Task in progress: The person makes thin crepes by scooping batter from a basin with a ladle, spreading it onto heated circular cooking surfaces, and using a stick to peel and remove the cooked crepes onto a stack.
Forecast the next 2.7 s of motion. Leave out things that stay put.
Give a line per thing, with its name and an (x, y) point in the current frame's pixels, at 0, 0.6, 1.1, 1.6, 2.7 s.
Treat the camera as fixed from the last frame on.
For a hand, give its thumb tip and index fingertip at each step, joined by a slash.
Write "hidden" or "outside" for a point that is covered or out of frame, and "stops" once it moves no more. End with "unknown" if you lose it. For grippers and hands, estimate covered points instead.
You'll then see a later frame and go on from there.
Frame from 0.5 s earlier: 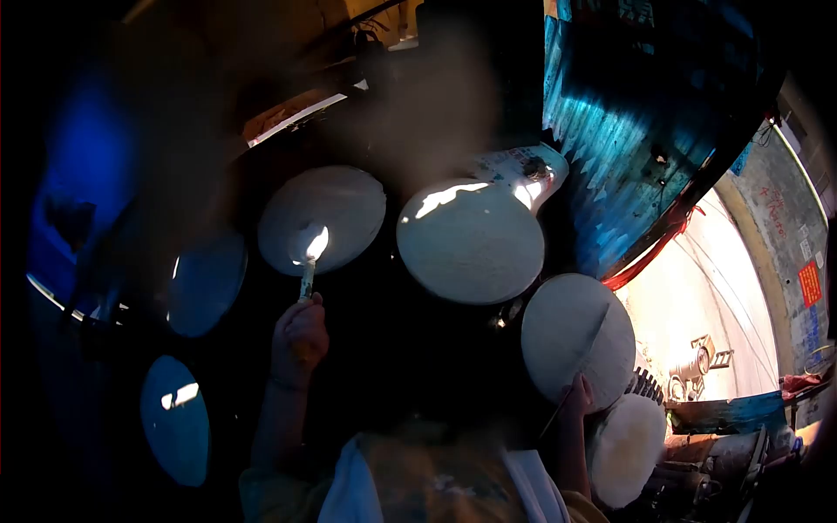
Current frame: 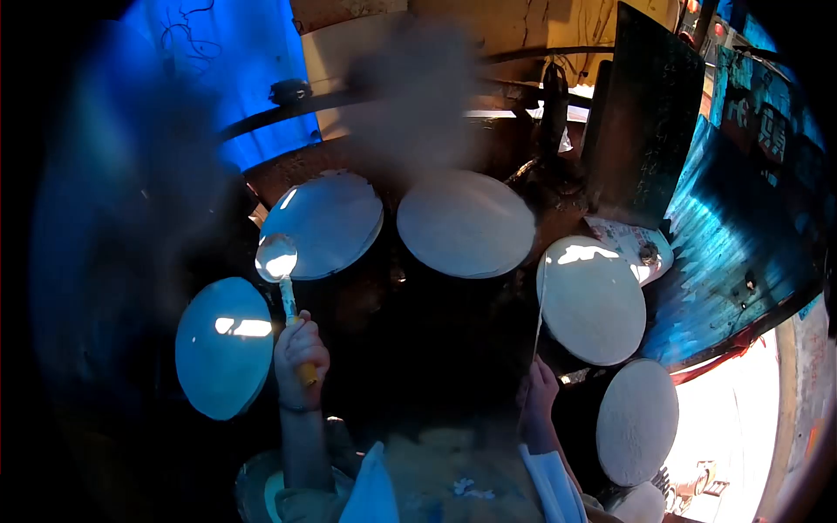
metal ladle with yellow handle: (289, 303) (244, 336) (221, 360) (213, 347) (594, 327)
long thin stick: (536, 340) (423, 232) (377, 197) (363, 130) hidden
thin round crepe: (324, 225) (324, 225) (319, 227) (298, 199) (701, 511)
left hand: (300, 319)/(302, 306) (264, 353)/(261, 340) (251, 380)/(246, 366) (237, 368)/(233, 357) (573, 349)/(589, 349)
right hand: (535, 364)/(531, 357) (414, 253)/(416, 260) (369, 212)/(375, 215) (345, 182)/(346, 191) (724, 522)/outside

